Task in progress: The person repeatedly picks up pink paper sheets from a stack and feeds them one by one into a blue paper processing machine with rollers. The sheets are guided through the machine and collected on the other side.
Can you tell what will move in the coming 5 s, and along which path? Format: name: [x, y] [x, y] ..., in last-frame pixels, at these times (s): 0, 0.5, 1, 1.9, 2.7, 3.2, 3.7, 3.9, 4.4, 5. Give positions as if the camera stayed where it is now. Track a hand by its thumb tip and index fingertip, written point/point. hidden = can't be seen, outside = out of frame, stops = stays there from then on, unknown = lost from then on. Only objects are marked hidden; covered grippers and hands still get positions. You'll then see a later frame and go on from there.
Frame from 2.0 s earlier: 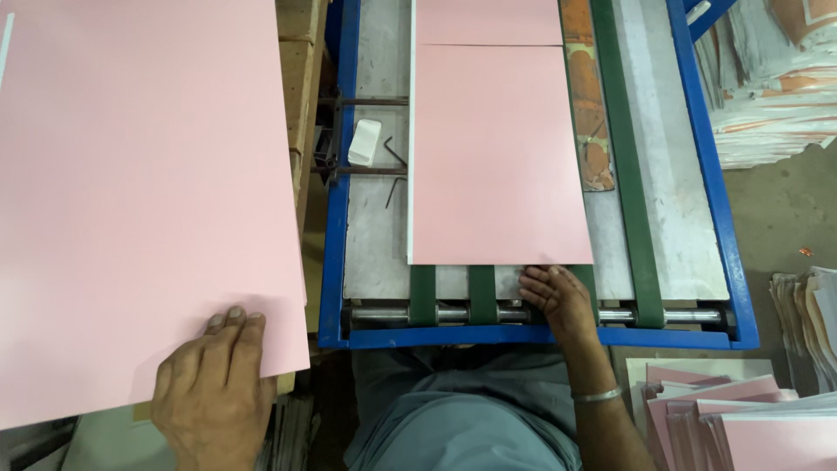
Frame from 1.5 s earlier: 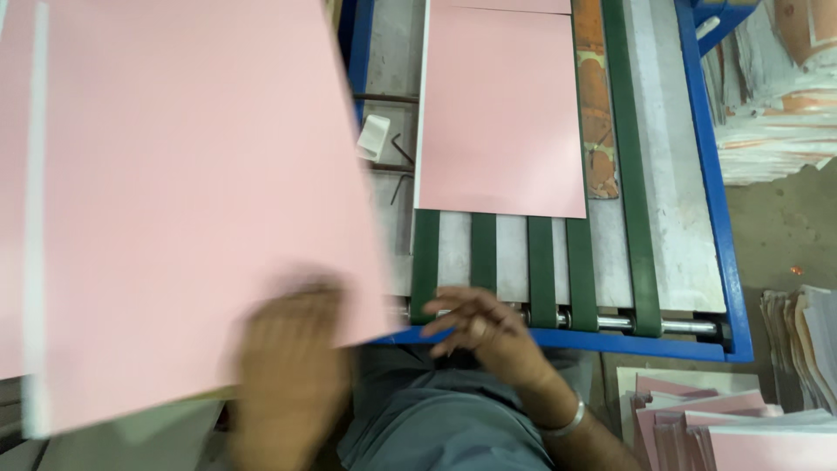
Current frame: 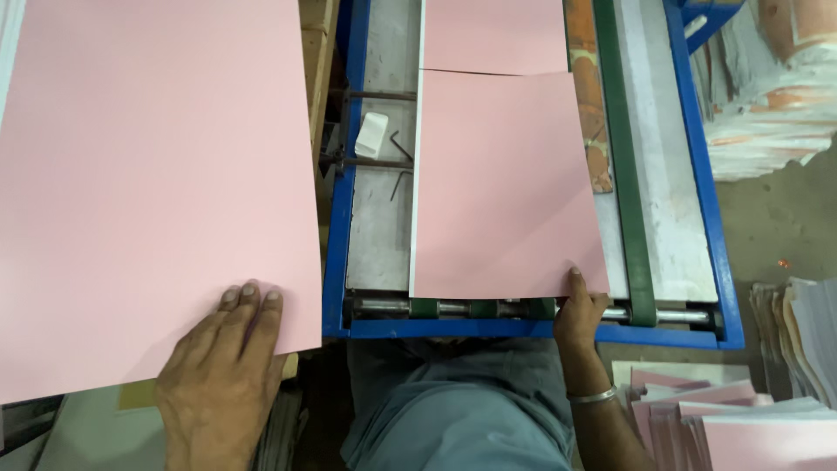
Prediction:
pink paper sheet: [505, 181] [478, 38] [478, 38] [478, 38] [478, 38] hidden hidden hidden hidden hidden
pink paper sheet: [157, 177] [149, 185] [61, 365] [500, 172] [500, 139] [455, 33] stops
pink paper sheet: hidden hidden hidden [170, 178] [165, 178] [238, 204] [484, 156] [506, 176] [493, 212] [495, 151]
pink paper sheet: hidden hidden hidden hidden hidden [32, 200] [32, 200] [129, 195] [152, 192] [152, 179]
left hand: [286, 343]/[273, 300] [267, 348]/[256, 310] [220, 373]/[177, 332] [272, 301]/[252, 274] [272, 320]/[271, 294] [406, 336]/[405, 282] [287, 306]/[273, 262] [283, 303]/[282, 275] [262, 301]/[268, 283] [270, 319]/[277, 286]
right hand: [578, 271]/[582, 273] [548, 255]/[537, 251] [354, 328]/[322, 309] [586, 273]/[589, 264] [559, 251]/[550, 245] [460, 334]/[421, 301] [578, 244]/[584, 234] [589, 264]/[596, 254] [576, 327]/[578, 320] [549, 258]/[536, 256]

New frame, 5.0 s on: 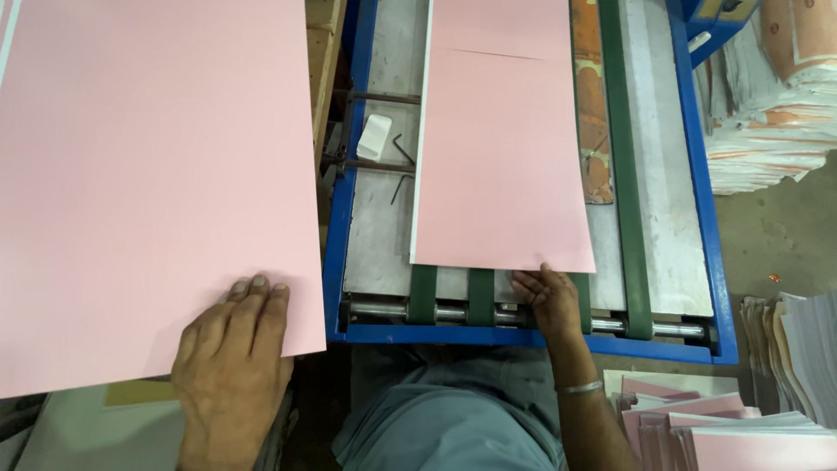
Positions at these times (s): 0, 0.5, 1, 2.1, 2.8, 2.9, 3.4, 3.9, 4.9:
pink paper sheet: [501, 157] [526, 40] [526, 40] [526, 40] [526, 40] [526, 40] hidden hidden hidden
pink paper sheet: [157, 177] [223, 182] [456, 166] [501, 179] [489, 120] [489, 120] [489, 120] [489, 120] hidden
pink paper sheet: hidden [27, 178] [27, 178] [160, 171] [200, 185] [272, 197] [483, 147] [498, 226] [494, 125]
pink paper sheet: hidden hidden hidden hidden outside outside outside [160, 175] [128, 193]
left hand: [272, 321]/[280, 288] [370, 337]/[370, 279] [298, 310]/[279, 261] [283, 331]/[278, 295] [343, 326]/[348, 274] [420, 348]/[418, 291] [270, 312]/[273, 272] [281, 320]/[264, 281] [244, 321]/[235, 268]
right hand: [549, 265]/[536, 262] [473, 325]/[447, 294] [570, 254]/[572, 238] [569, 273]/[571, 267] [475, 320]/[449, 292] [461, 321]/[433, 292] [576, 249]/[580, 236] [583, 335]/[587, 321] [527, 281]/[510, 269]

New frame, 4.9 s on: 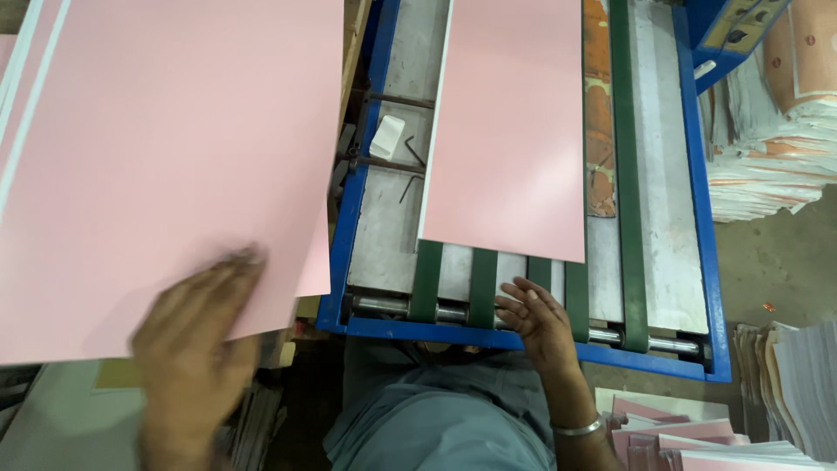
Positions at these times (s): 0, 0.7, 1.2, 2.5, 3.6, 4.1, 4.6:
pink paper sheet: [177, 170] [485, 171] [506, 239] [514, 57] [514, 57] [514, 57] hidden
pink paper sheet: hidden [161, 157] [187, 165] [291, 193] [508, 221] [515, 190] [511, 46]
pink paper sheet: hidden hidden hidden [69, 194] [180, 166] [195, 163] [180, 168]
left hand: [259, 308]/[256, 255] [299, 296]/[300, 250] [286, 292]/[291, 263] [449, 325]/[454, 274] [289, 281]/[291, 251] [304, 299]/[299, 259] [284, 314]/[287, 260]
right hand: [531, 291]/[514, 278] [580, 271]/[583, 259] [580, 355]/[583, 346] [495, 313]/[455, 288] [586, 342]/[589, 331] [581, 292]/[591, 294] [552, 279]/[538, 273]

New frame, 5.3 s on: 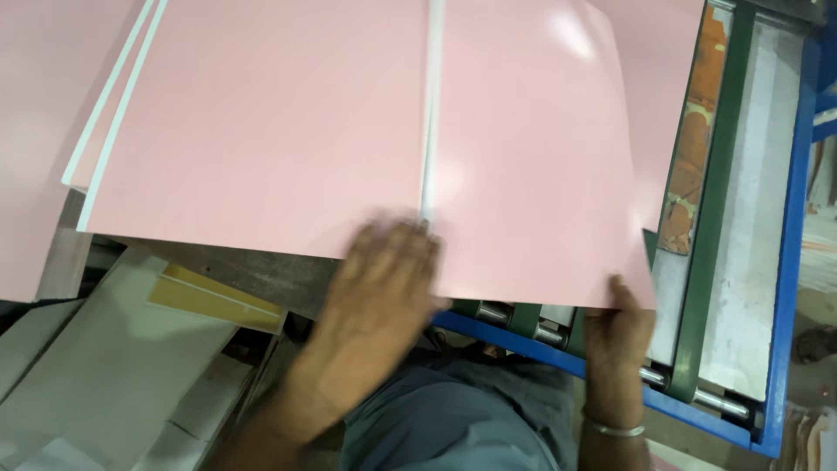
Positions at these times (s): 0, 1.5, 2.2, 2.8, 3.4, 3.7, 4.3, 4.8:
pink paper sheet: [536, 157] [590, 168] [644, 39] [644, 39] [644, 39] [644, 39] [644, 39] hidden
pink paper sheet: [268, 118] [304, 109] [378, 142] [607, 180] [578, 218] [587, 182] [630, 44] [630, 44]
pink paper sheet: hidden hidden [184, 101] [184, 101] [303, 114] [299, 114] [322, 127] [550, 148]
left hand: [440, 304]/[431, 239] [349, 283]/[358, 227] [469, 316]/[472, 253] [360, 259]/[369, 219] [363, 256]/[368, 236] [358, 248]/[370, 235] [412, 261]/[423, 211] [420, 251]/[388, 199]
right hand: [619, 275]/[621, 257] [615, 283]/[606, 276] [526, 304]/[500, 260] [652, 298]/[658, 294] [623, 346]/[629, 340] [632, 288]/[640, 284] [581, 279]/[561, 256] [632, 263]/[636, 244]

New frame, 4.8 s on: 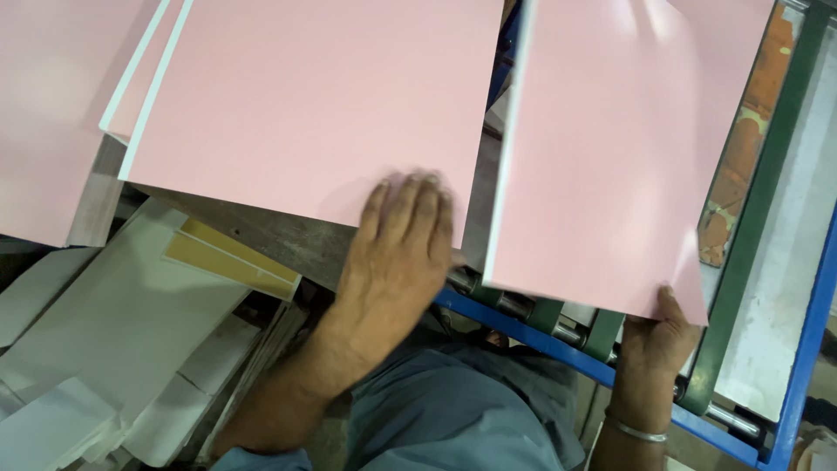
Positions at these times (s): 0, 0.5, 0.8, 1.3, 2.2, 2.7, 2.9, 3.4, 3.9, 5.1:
pink paper sheet: [602, 157] [637, 242] [611, 237] [631, 188] [792, 65] [792, 65] [792, 65] [792, 65] [792, 65] hidden
pink paper sheet: [320, 98] [353, 85] [376, 78] [388, 72] [479, 95] [726, 193] [729, 236] outside outside outside
pink paper sheet: hidden hidden hidden hidden [242, 58] [242, 58] [369, 71] [401, 73] [395, 96] [649, 276]
left hand: [461, 246]/[438, 188] [453, 202]/[448, 182] [438, 219]/[447, 213] [420, 223]/[425, 215] [450, 278]/[464, 231] [400, 257]/[409, 206] [393, 246]/[412, 216] [396, 255]/[410, 223] [376, 281]/[402, 234] [387, 261]/[412, 228]
right hand: [668, 286]/[674, 268] [676, 356]/[691, 343] [643, 374]/[655, 363] [660, 299]/[666, 298] [554, 320]/[532, 287] [662, 323]/[673, 316] [658, 360]/[673, 355] [656, 344]/[672, 341] [642, 318]/[634, 308] [643, 383]/[654, 374]

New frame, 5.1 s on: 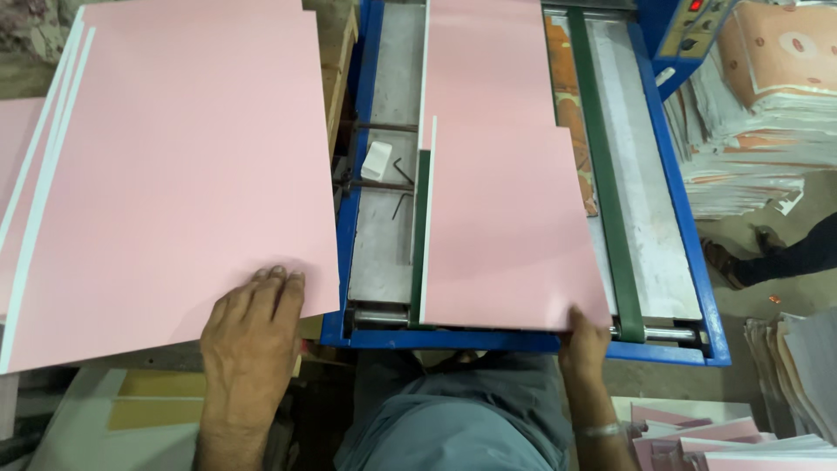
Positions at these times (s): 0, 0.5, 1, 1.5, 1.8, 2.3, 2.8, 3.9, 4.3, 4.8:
pink paper sheet: [510, 222] [496, 215] [494, 171] [480, 25] [480, 25] [480, 25] [480, 25] [480, 25] hidden hidden
pink paper sheet: [183, 177] [210, 173] [213, 171] [286, 181] [391, 179] [510, 197] [497, 204] [478, 38] stops
pink paper sheet: hidden hidden hidden [78, 204] [78, 204] [191, 158] [201, 175] [297, 194] [451, 167] [503, 228]
left hand: [285, 313]/[290, 275] [295, 324]/[284, 279] [293, 339]/[285, 286] [375, 331]/[373, 277] [395, 333]/[369, 287] [294, 307]/[283, 272] [285, 324]/[283, 280] [414, 328]/[416, 277] [306, 304]/[287, 263] [295, 323]/[280, 265]
right hand: [573, 309]/[579, 298] [559, 306]/[560, 299] [541, 267]/[530, 262] [462, 319]/[433, 303] [518, 270]/[508, 259] [582, 285]/[585, 277] [565, 306]/[565, 299] [460, 309]/[438, 285] [556, 255]/[555, 244] [575, 324]/[578, 312]

